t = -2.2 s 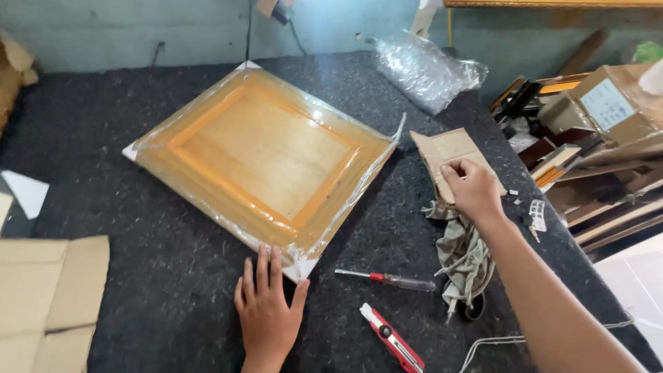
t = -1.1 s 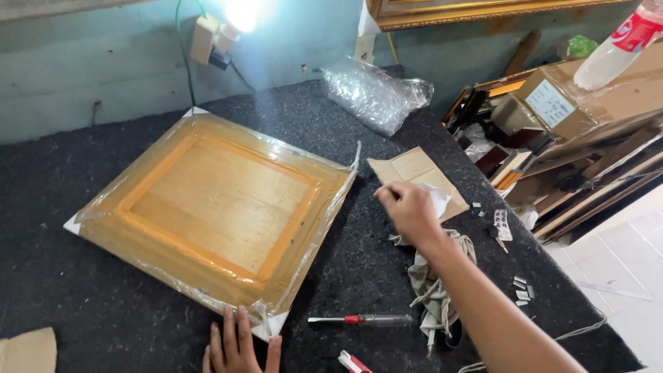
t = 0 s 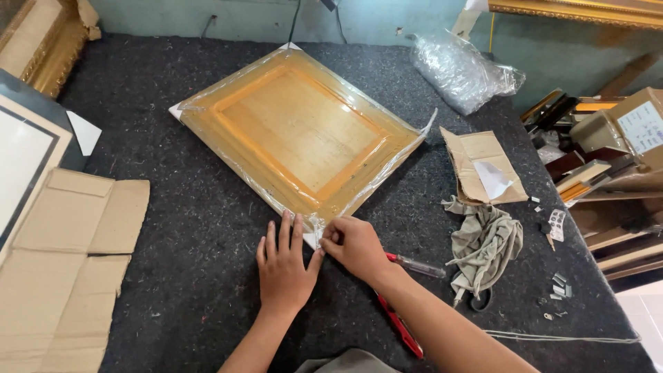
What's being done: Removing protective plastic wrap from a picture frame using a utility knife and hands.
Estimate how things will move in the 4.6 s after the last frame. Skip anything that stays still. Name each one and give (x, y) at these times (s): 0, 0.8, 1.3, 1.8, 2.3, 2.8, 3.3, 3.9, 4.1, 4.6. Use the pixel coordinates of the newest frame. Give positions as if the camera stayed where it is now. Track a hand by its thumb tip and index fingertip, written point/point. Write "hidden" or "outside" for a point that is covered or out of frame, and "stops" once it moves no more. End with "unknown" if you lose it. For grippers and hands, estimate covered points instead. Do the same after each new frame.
right hand: (324, 241)/(328, 243) (333, 223)/(337, 228) (326, 232)/(333, 227) (323, 236)/(328, 237) (339, 224)/(338, 218) (320, 232)/(329, 232) (332, 227)/(337, 228) (332, 225)/(326, 224) (335, 234)/(327, 222) (321, 238)/(322, 226)

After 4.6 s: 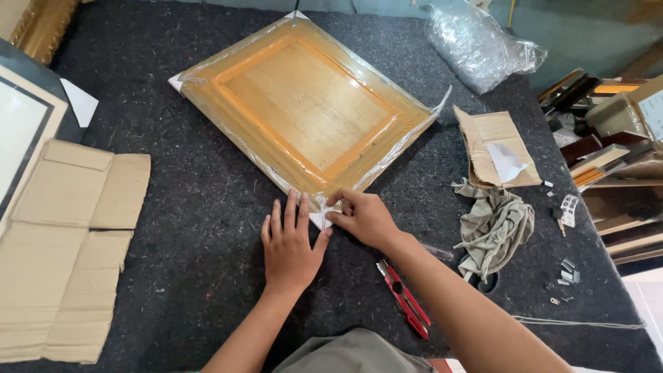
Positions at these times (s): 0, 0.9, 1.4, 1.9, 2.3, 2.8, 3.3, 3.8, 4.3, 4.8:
white paper corner protector: (321, 220) (321, 220) (321, 220) (321, 220) (321, 220) (321, 220) (333, 214) (332, 218) (338, 226) (336, 225)
left hand: (329, 231)/(305, 195) (328, 232)/(306, 195) (328, 232)/(304, 195) (328, 232)/(305, 195) (325, 233)/(304, 195) (329, 231)/(304, 195) (334, 226)/(327, 211) (335, 219)/(328, 218) (334, 224)/(329, 223) (329, 209)/(329, 207)
right hand: (329, 218)/(331, 205) (337, 212)/(340, 209) (332, 212)/(342, 214) (331, 215)/(340, 213) (331, 216)/(341, 216) (347, 198)/(354, 197) (349, 214)/(349, 201) (350, 215)/(349, 203) (343, 227)/(349, 219) (343, 227)/(349, 217)

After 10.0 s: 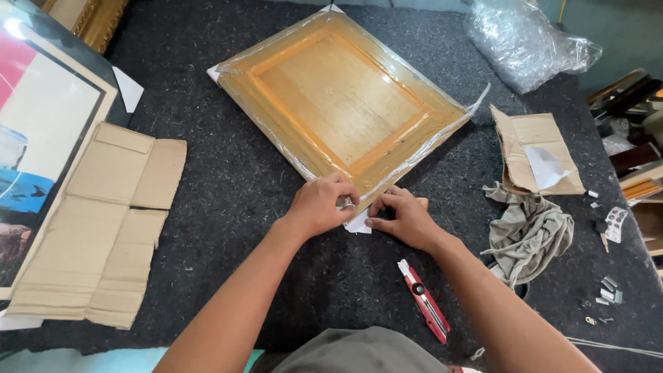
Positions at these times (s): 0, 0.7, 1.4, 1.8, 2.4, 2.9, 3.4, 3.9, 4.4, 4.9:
screwdriver with clear and red handle: hidden hidden (452, 247) (452, 247) (452, 247) (452, 247) (452, 247) (452, 247) (452, 247) (418, 229)
left hand: (353, 210)/(353, 206) (359, 208)/(349, 210) (338, 208)/(334, 192) (349, 222)/(334, 193) (348, 222)/(332, 192) (351, 221)/(334, 192) (361, 225)/(347, 191) (359, 222)/(341, 191) (362, 227)/(347, 187) (355, 225)/(314, 185)
right hand: (367, 225)/(373, 216) (367, 226)/(372, 216) (354, 218)/(366, 213) (361, 212)/(360, 203) (362, 212)/(366, 209) (368, 196)/(376, 199) (569, 149)/(564, 155) (583, 138)/(567, 150) (450, 220)/(452, 215) (420, 240)/(413, 227)

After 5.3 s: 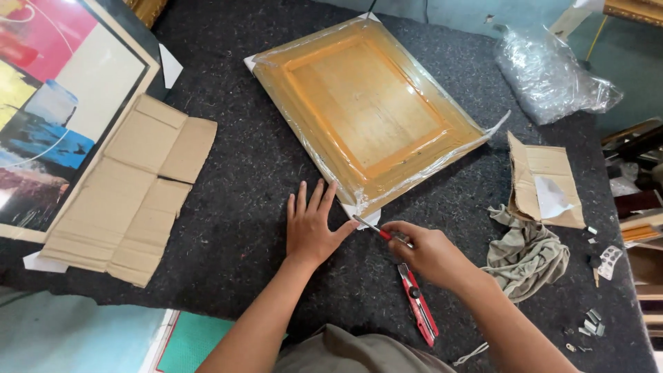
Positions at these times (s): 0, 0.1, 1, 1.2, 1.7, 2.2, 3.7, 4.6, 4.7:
screwdriver with clear and red handle: (391, 237) (391, 234) (367, 226) (372, 236) (376, 226) (365, 216) (365, 216) (408, 224) (407, 223)
right hand: (392, 242)/(384, 229) (392, 238)/(383, 224) (380, 251)/(373, 226) (377, 241)/(372, 230) (379, 235)/(372, 218) (381, 233)/(372, 216) (375, 237)/(373, 217) (404, 228)/(402, 229) (404, 228)/(402, 223)

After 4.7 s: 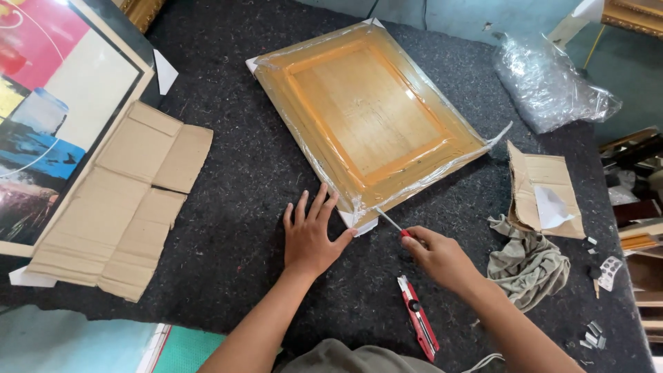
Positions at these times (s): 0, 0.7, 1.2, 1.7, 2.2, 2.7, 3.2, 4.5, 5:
screwdriver with clear and red handle: (406, 235) (381, 244) (377, 240) (408, 240) hidden hidden hidden (412, 234) (412, 234)
left hand: (355, 232)/(335, 195) (355, 230)/(335, 194) (355, 231)/(336, 194) (354, 232)/(333, 195) (351, 232)/(334, 194) (351, 233)/(335, 193) (351, 232)/(335, 193) (341, 199)/(347, 192) (338, 197)/(333, 196)
right hand: (403, 240)/(400, 234) (380, 248)/(379, 246) (375, 242)/(376, 241) (404, 245)/(405, 238) (352, 223)/(354, 214) (350, 224)/(352, 216) (343, 222)/(353, 210) (411, 181)/(410, 190) (415, 184)/(413, 193)

